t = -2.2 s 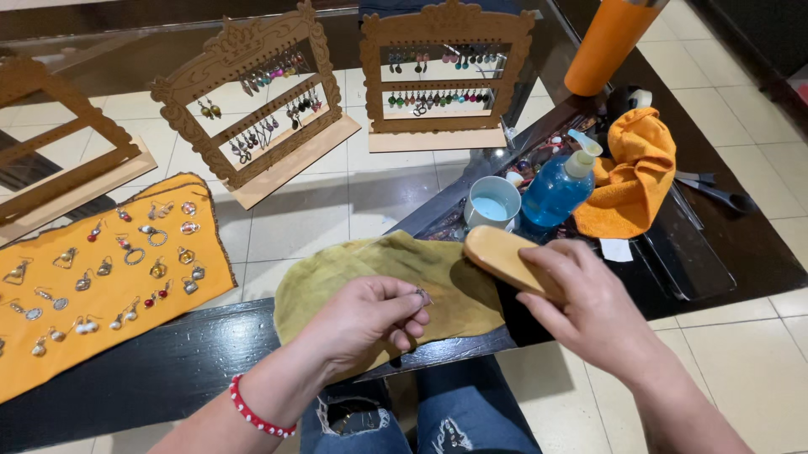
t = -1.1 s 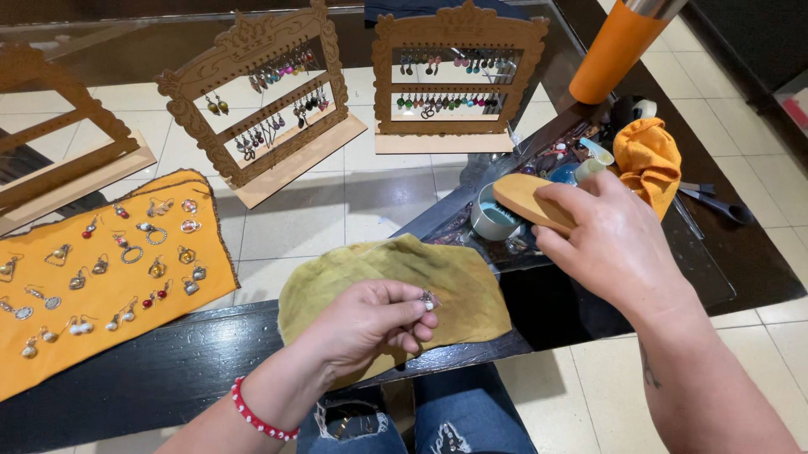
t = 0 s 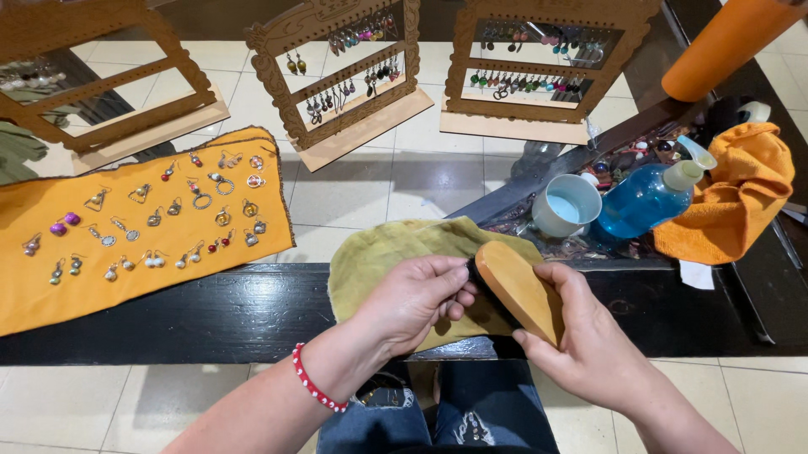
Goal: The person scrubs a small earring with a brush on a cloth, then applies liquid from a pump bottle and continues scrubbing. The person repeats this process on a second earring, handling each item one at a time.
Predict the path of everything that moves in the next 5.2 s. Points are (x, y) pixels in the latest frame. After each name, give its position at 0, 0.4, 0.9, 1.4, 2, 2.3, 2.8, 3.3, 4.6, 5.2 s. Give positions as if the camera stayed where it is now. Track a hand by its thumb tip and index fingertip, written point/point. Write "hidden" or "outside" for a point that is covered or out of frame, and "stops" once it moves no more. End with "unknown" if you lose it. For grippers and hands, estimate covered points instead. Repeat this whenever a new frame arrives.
oval wooden brush: (519, 293) (534, 280) (513, 299) (518, 290) (515, 287) (516, 288) (511, 290) (585, 262) (600, 252) (504, 296)
small silver pearl earring: (472, 282) (466, 282) (464, 289) (462, 296) (461, 293) (459, 294) (455, 292) (460, 292) (463, 290) (453, 291)
left hand: (467, 273)/(481, 273) (466, 282)/(474, 290) (461, 292)/(460, 313) (459, 296)/(469, 308) (456, 294)/(466, 307) (456, 293)/(465, 309) (456, 293)/(464, 307) (455, 295)/(463, 311) (458, 288)/(467, 305) (453, 295)/(451, 310)
right hand: (520, 339)/(537, 271) (530, 312)/(539, 246) (516, 340)/(499, 287) (519, 321)/(500, 274) (515, 318)/(498, 272) (516, 320)/(500, 273) (508, 319)/(491, 273) (576, 294)/(573, 241) (592, 278)/(606, 234) (503, 324)/(492, 277)

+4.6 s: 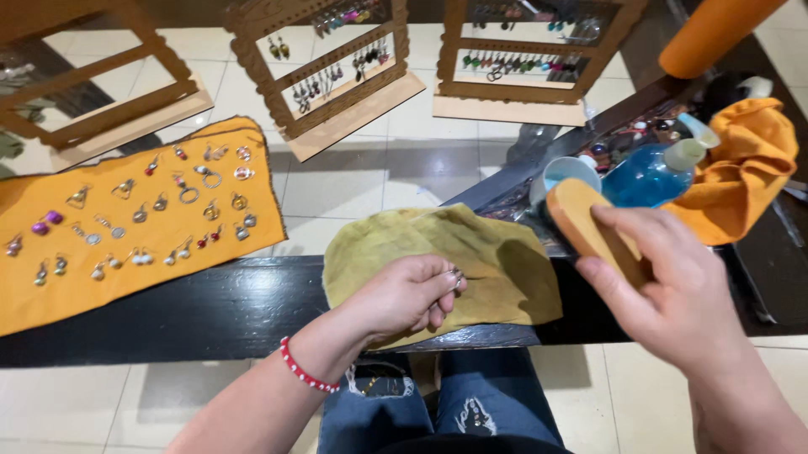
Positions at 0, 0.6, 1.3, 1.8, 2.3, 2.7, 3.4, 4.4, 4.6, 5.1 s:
oval wooden brush: (596, 235) (499, 283) (512, 275) (500, 285) (504, 280) (508, 271) (509, 277) (502, 277) (514, 261) (496, 286)
left hand: (452, 276)/(462, 293) (447, 283)/(445, 299) (449, 279)/(456, 294) (448, 278)/(443, 300) (451, 280)/(447, 298) (451, 277)/(458, 290) (449, 280)/(444, 297) (448, 279)/(457, 292) (449, 279)/(456, 291) (447, 281)/(445, 300)
right hand: (588, 262)/(603, 215) (499, 311)/(486, 264) (510, 299)/(502, 255) (499, 313)/(489, 266) (505, 313)/(493, 263) (504, 299)/(497, 254) (508, 311)/(499, 261) (505, 296)/(493, 256) (515, 282)/(507, 245) (498, 318)/(487, 268)

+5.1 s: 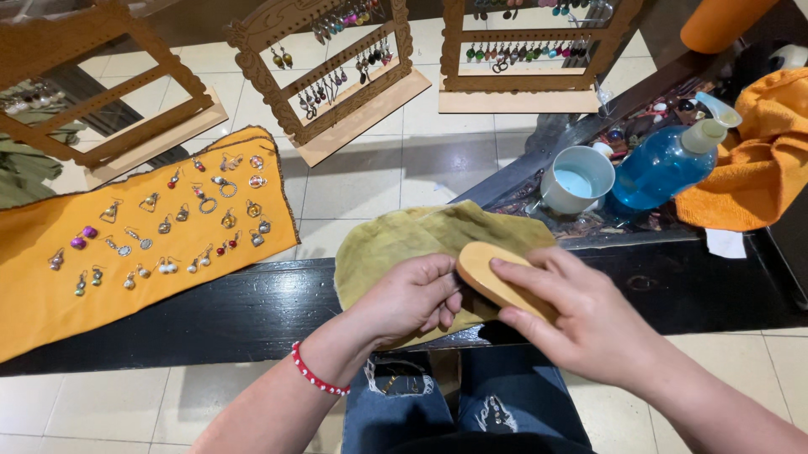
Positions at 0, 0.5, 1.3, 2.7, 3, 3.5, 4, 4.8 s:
oval wooden brush: (505, 282) (522, 270) (516, 290) (516, 287) (515, 288) (522, 266) (503, 283) (532, 273)
left hand: (458, 280)/(457, 298) (461, 277)/(470, 288) (459, 277)/(472, 284) (459, 279)/(461, 294) (459, 279)/(460, 295) (460, 279)/(472, 290) (458, 281)/(457, 297) (458, 278)/(470, 289)
right hand: (508, 316)/(495, 265) (520, 304)/(514, 253) (517, 324)/(508, 272) (517, 319)/(501, 273) (516, 320)/(499, 275) (524, 299)/(515, 249) (505, 316)/(491, 266) (534, 304)/(521, 256)

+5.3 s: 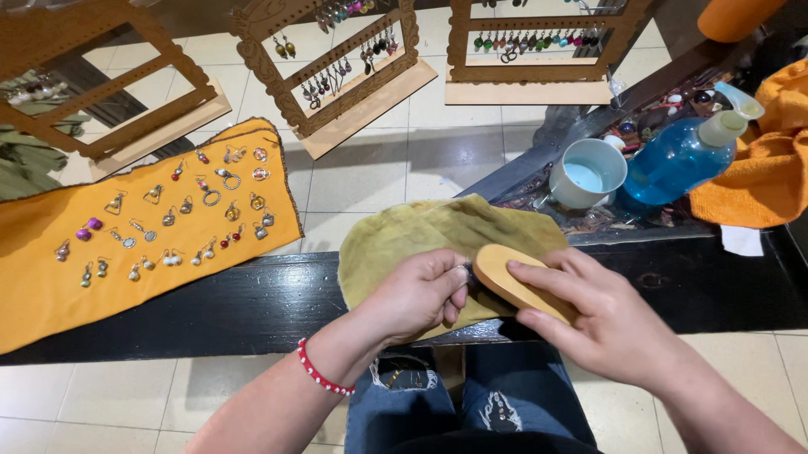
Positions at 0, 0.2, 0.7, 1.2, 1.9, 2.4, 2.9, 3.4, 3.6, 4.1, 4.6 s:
oval wooden brush: (524, 282) (525, 274) (528, 260) (516, 273) (533, 264) (525, 265) (519, 272) (502, 269) (518, 281) (512, 275) (521, 282)
right hand: (524, 317)/(510, 268) (522, 305)/(516, 256) (524, 286)/(521, 239) (513, 300)/(506, 254) (528, 297)/(527, 245) (519, 294)/(519, 245) (517, 300)/(508, 252) (502, 296)/(494, 250) (517, 308)/(509, 261) (512, 305)/(504, 256) (521, 312)/(513, 266)

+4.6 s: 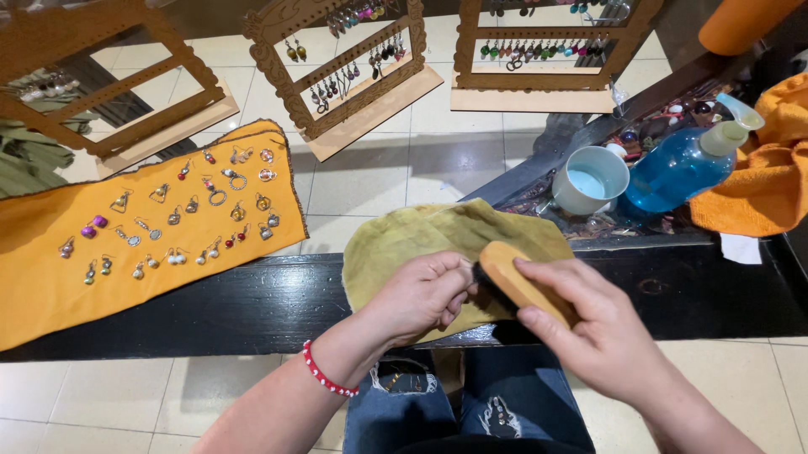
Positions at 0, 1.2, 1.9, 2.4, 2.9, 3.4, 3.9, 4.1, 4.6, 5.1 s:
oval wooden brush: (525, 285) (532, 279) (532, 271) (525, 270) (523, 274) (537, 275) (508, 282) (536, 250) (531, 239) (531, 239)
right hand: (525, 314)/(518, 269) (523, 307)/(528, 257) (523, 301)/(529, 252) (517, 299)/(523, 249) (523, 305)/(521, 255) (533, 303)/(533, 256) (505, 313)/(503, 263) (528, 280)/(537, 231) (603, 253)/(623, 216) (651, 172)/(739, 116)

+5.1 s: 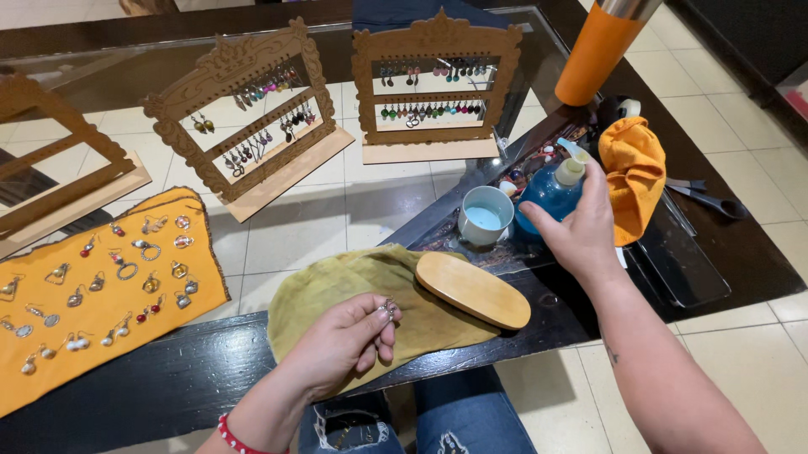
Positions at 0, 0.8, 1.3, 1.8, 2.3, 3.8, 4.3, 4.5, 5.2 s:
small silver pearl earring: (390, 309) (393, 299) (396, 297) (398, 297) (397, 298) (396, 288) (400, 290) (401, 289) (392, 303)
blue pump bottle: (550, 195) (461, 327) (444, 330) (442, 332) (445, 331) (455, 333) (453, 338) (453, 335) (567, 230)
left hand: (387, 311)/(398, 319) (391, 302)/(402, 312) (400, 301)/(401, 316) (399, 302)/(401, 323) (400, 300)/(401, 322) (397, 295)/(403, 303) (401, 296)/(402, 310) (402, 297)/(404, 309) (392, 310)/(399, 319)
right hand: (525, 205)/(577, 156) (445, 367)/(477, 242) (431, 362)/(420, 282) (431, 364)/(418, 281) (432, 364)/(419, 281) (440, 366)/(434, 275) (438, 369)/(428, 289) (438, 367)/(429, 282) (536, 234)/(596, 173)

